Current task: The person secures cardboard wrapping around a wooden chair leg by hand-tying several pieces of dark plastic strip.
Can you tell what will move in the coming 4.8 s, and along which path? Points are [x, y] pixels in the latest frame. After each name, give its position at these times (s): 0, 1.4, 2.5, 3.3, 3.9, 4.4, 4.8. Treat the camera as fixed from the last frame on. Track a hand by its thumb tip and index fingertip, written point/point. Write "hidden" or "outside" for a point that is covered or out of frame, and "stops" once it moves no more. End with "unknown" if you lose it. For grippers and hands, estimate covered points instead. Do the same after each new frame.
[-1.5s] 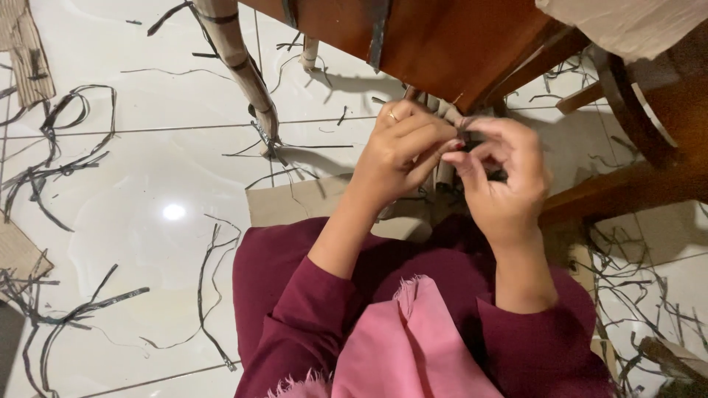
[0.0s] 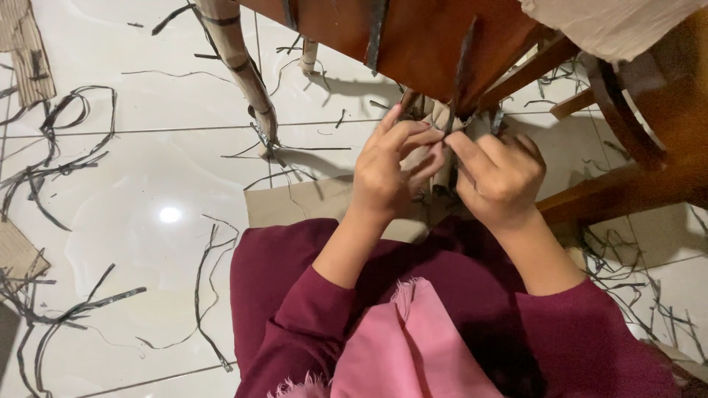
wide dark plastic strip: [449, 127] [438, 144] [444, 139] stops
left hand: [438, 137]/[436, 130] [432, 156]/[413, 139] [412, 138]/[390, 137] [399, 245]/[392, 232] [401, 268]/[399, 256] [401, 249]/[394, 246] [363, 209]/[358, 197]
right hand: [473, 141]/[449, 133] [448, 147]/[444, 145] [463, 141]/[463, 144] [462, 228]/[461, 214] [403, 212]/[404, 199] [464, 176]/[461, 165] [467, 177]/[468, 172]

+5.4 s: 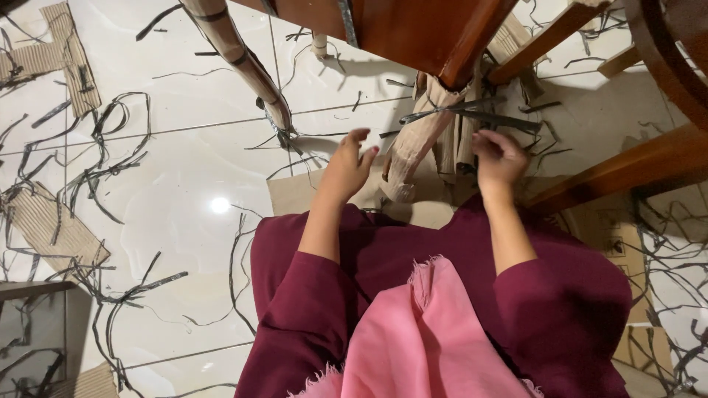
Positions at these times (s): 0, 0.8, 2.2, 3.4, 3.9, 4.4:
thin dark plastic strip: [476, 133] [401, 123] [368, 122] [425, 180] [424, 156] [430, 166]
left hand: [378, 149]/[367, 133] [385, 132]/[392, 126] [322, 118]/[337, 126] [414, 198]/[410, 201] [472, 211]/[468, 210] [440, 185]/[441, 164]
right hand: [477, 136]/[482, 131] [443, 132]/[440, 130] [401, 127]/[422, 150] [403, 126]/[454, 129] [423, 165]/[452, 154] [438, 174]/[441, 157]

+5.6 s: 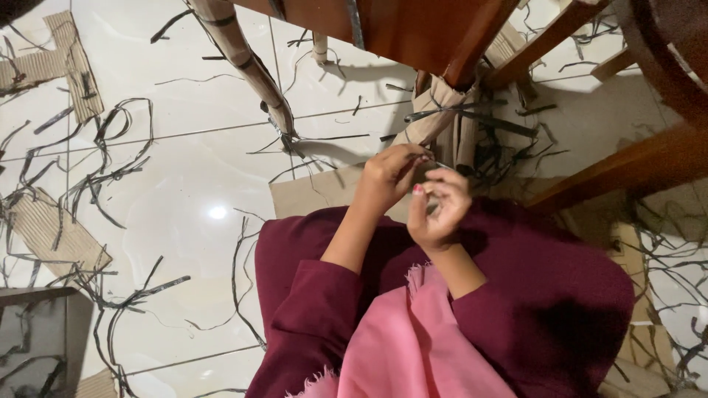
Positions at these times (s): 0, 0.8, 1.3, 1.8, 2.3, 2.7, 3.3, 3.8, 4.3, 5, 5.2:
thin dark plastic strip: [431, 160] [409, 138] [411, 144] [411, 151] [401, 149] [414, 142] [418, 143] [422, 152] [416, 143] [409, 139] [408, 140]
left hand: [427, 158]/[427, 157] [413, 142]/[402, 147] [390, 140]/[397, 152] [401, 152]/[404, 155] [389, 131]/[388, 132] [378, 122]/[377, 122] [411, 142]/[410, 142] [425, 147]/[416, 142] [417, 148]/[413, 147] [401, 135]/[401, 130] [408, 156]/[394, 136]
right hand: [420, 185]/[435, 190] [425, 158]/[419, 161] [423, 156]/[422, 157] [422, 159]/[428, 160] [405, 173]/[410, 175] [438, 151]/[434, 156] [430, 157]/[433, 162] [424, 167]/[429, 172] [412, 149]/[416, 149] [424, 147]/[416, 145] [421, 146]/[415, 145]

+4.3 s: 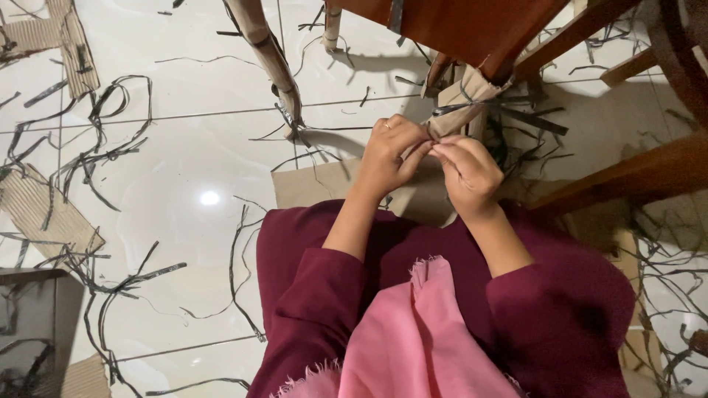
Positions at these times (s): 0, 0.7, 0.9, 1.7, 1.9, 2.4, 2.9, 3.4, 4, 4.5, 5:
thin dark plastic strip: hidden hidden hidden hidden hidden hidden hidden hidden hidden [483, 176] [503, 167]
left hand: [433, 144]/[428, 143] [417, 130]/[418, 125] [423, 152]/[411, 130] [425, 147]/[400, 120] [426, 146]/[402, 127] [422, 146]/[396, 149] [411, 148]/[394, 140] [460, 236]/[460, 227] [507, 225]/[479, 235] [506, 214]/[484, 221] [488, 208]/[483, 195]
right hand: [430, 145]/[434, 145] [440, 144]/[432, 141] [438, 142]/[431, 141] [435, 144]/[432, 145] [431, 144]/[431, 144] [433, 144]/[442, 152] [446, 165]/[458, 150] [481, 227]/[480, 216] [488, 201]/[486, 193] [478, 175]/[488, 171] [503, 177]/[504, 169]

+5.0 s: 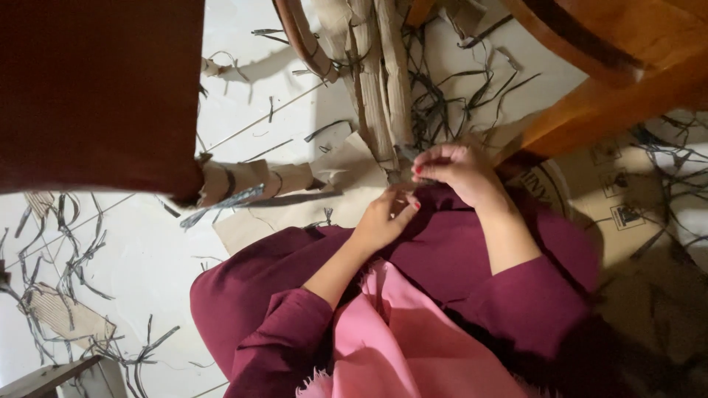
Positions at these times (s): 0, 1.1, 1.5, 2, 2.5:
thin dark plastic strip: [409, 164] [381, 211] [347, 246] [325, 218] [312, 217]
left hand: [416, 206]/[412, 188] [369, 229]/[375, 221] [340, 230]/[348, 224] [315, 218]/[321, 210] [310, 217]/[315, 207]
right hand: [410, 176]/[413, 163] [415, 173]/[412, 171] [399, 180]/[410, 153] [349, 228]/[348, 218] [331, 251]/[327, 228]

